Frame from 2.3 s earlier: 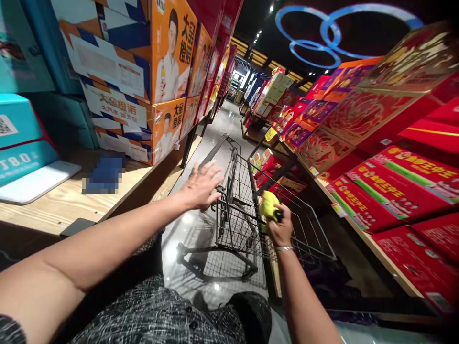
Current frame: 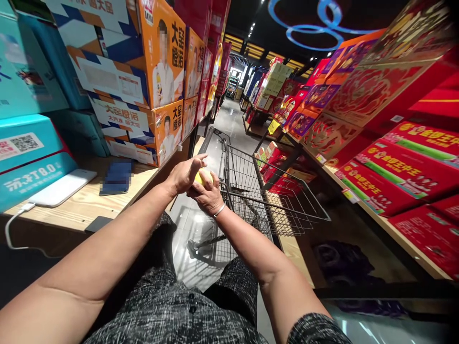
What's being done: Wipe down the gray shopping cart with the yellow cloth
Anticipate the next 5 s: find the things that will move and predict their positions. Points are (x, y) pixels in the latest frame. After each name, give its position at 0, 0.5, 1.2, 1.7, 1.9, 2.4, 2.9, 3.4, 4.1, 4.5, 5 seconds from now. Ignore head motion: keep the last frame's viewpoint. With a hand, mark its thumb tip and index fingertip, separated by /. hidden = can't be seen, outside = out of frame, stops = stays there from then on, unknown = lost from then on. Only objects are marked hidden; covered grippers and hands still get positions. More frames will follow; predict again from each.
gray wire shopping cart: (247, 188) (244, 185) (243, 182) (243, 184) (240, 183) (232, 182) (235, 182) (234, 178) (235, 177) (239, 178) (243, 180)
yellow cloth: (204, 178) (234, 196) (255, 192) (224, 185) (206, 174) (218, 224) (223, 203) (232, 196) (239, 187) (276, 205) (252, 193)
left hand: (198, 161)/(207, 157) (206, 180)/(208, 168) (218, 179)/(213, 173) (205, 178)/(208, 174) (200, 175)/(202, 173) (197, 178)/(194, 172) (219, 193)/(221, 182) (214, 191)/(215, 184) (229, 200)/(235, 187) (234, 198)/(238, 188) (238, 184)/(237, 182)
right hand: (188, 192)/(181, 189) (236, 205)/(228, 203) (261, 202)/(254, 192) (226, 195)/(222, 184) (204, 188)/(199, 184) (211, 226)/(211, 228) (223, 214)/(217, 213) (232, 208)/(227, 204) (244, 198)/(239, 188) (281, 211)/(275, 201) (253, 203)/(248, 200)

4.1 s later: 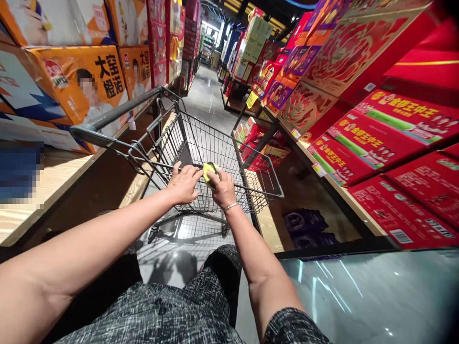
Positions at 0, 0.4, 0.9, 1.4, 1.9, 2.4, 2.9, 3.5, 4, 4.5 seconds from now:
gray wire shopping cart: (202, 161) (208, 161) (214, 163) (217, 162) (219, 167) (222, 161) (220, 166) (211, 168) (208, 171) (207, 173)
yellow cloth: (209, 172) (251, 187) (226, 176) (224, 205) (230, 214) (239, 182) (258, 209) (209, 231) (208, 228) (195, 217)
left hand: (196, 188)/(203, 173) (203, 185)/(208, 173) (207, 168)/(207, 166) (204, 158)/(204, 161) (203, 153)/(199, 159) (224, 179)/(230, 171) (225, 177)/(224, 177) (209, 175)/(204, 169) (206, 196)/(211, 191) (199, 186)/(200, 186)
right hand: (215, 184)/(208, 173) (256, 192)/(250, 182) (227, 187)/(221, 185) (221, 211)/(218, 212) (226, 220)/(226, 221) (242, 193)/(239, 178) (262, 222)/(258, 206) (197, 237)/(197, 234) (198, 243)/(199, 240) (194, 236)/(184, 225)

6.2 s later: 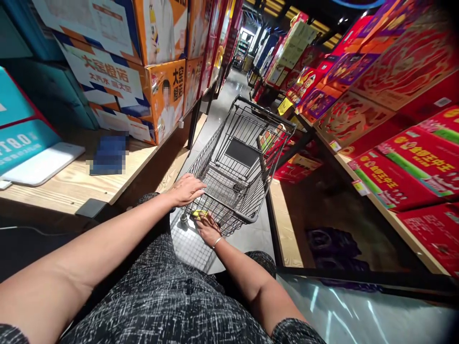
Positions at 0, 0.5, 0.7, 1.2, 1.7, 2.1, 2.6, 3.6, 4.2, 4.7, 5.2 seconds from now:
gray wire shopping cart: (233, 170) (231, 168) (229, 167) (230, 167) (229, 167) (230, 162) (229, 161) (238, 169) (255, 183) (265, 189) (267, 193)
yellow cloth: (200, 215) (210, 198) (205, 207) (208, 185) (229, 198) (202, 222) (217, 190) (251, 179) (201, 214) (224, 191) (214, 203)
left hand: (205, 190)/(208, 187) (197, 181)/(196, 182) (197, 182)/(198, 183) (199, 180)/(206, 173) (207, 183)/(210, 181) (216, 192)/(208, 197) (212, 193)/(216, 189) (215, 197)/(214, 196) (215, 191)/(208, 192) (216, 181)/(214, 189) (213, 181)/(210, 185)
right hand: (198, 229)/(193, 223) (205, 214)/(197, 207) (201, 223)/(196, 218) (205, 200)/(198, 190) (228, 212)/(221, 204) (198, 234)/(193, 231) (222, 204)/(213, 195) (256, 184)/(249, 179) (199, 225)/(194, 224) (217, 202)/(214, 197) (213, 216)/(208, 212)

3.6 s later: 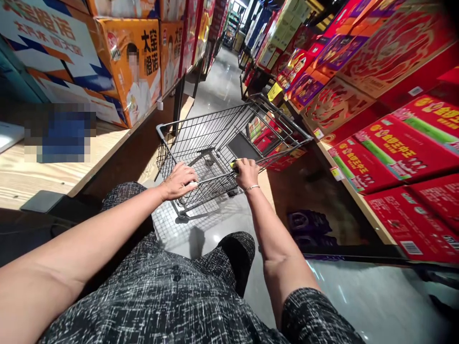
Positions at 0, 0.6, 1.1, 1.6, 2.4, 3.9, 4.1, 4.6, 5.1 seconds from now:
gray wire shopping cart: (221, 156) (239, 170) (249, 176) (250, 180) (251, 180) (238, 176) (239, 175) (232, 174) (231, 170)
yellow cloth: (235, 166) (186, 203) (208, 179) (198, 191) (201, 193) (221, 179) (196, 193) (230, 188) (205, 203)
left hand: (197, 185)/(196, 184) (197, 180)/(190, 181) (198, 169)/(197, 177) (195, 169)/(192, 173) (199, 167)/(198, 169) (208, 159)/(208, 167) (207, 163)/(204, 168) (205, 156)/(207, 158) (213, 165)/(210, 167)
right hand: (241, 172)/(234, 167) (184, 214)/(179, 213) (201, 191)/(198, 185) (198, 204)/(192, 201) (200, 205)/(195, 203) (210, 190)/(206, 186) (192, 201)/(192, 198) (229, 203)/(222, 194) (197, 211)/(198, 205)

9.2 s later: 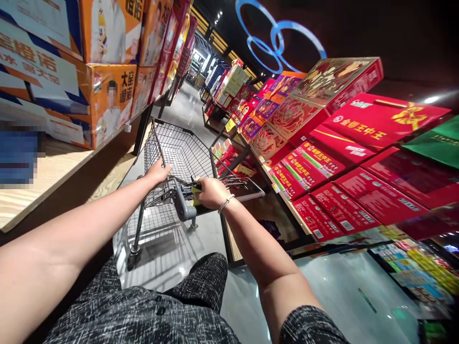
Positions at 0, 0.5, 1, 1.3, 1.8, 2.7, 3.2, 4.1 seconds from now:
gray wire shopping cart: (183, 174) (189, 169) (192, 168) (196, 167) (194, 167) (188, 171) (179, 171) (204, 174)
yellow cloth: (196, 194) (167, 199) (250, 188) (245, 189) (236, 191) (173, 153) (185, 175) (207, 192)
left hand: (172, 166)/(166, 162) (170, 172)/(164, 158) (164, 159)/(157, 148) (203, 201)/(204, 177) (168, 177)/(174, 161) (157, 149)/(142, 128) (154, 147)/(144, 125) (213, 213)/(218, 204)
right hand: (199, 194)/(199, 191) (188, 215)/(160, 211) (255, 200)/(249, 187) (245, 201)/(246, 191) (234, 202)/(237, 191) (182, 164)/(175, 159) (191, 182)/(185, 185) (214, 197)/(207, 196)

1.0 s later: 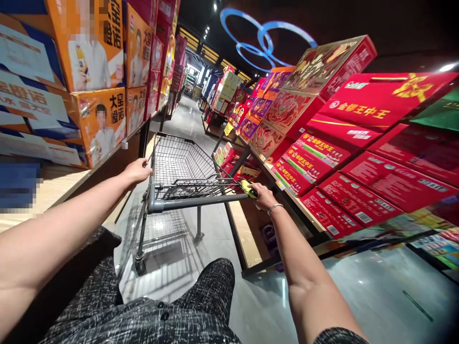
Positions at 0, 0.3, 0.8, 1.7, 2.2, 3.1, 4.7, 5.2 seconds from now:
gray wire shopping cart: (185, 175) (186, 173) (184, 174) (181, 178) (172, 179) (191, 179) (197, 201) (194, 194)
yellow cloth: (248, 188) (243, 189) (232, 192) (158, 162) (174, 182) (203, 197) (187, 161) (185, 179)
left hand: (155, 169)/(149, 160) (191, 206)/(191, 182) (159, 186)/(164, 170) (148, 160)/(133, 143) (144, 159)/(135, 140) (204, 217)/(209, 207) (155, 174)/(155, 171) (154, 169)/(159, 166)
right hand: (255, 200)/(247, 187) (245, 202)/(244, 191) (231, 204)/(233, 193) (169, 172)/(161, 168) (181, 188)/(176, 192) (210, 202)/(203, 201) (186, 166)/(187, 155) (184, 192)/(185, 179)

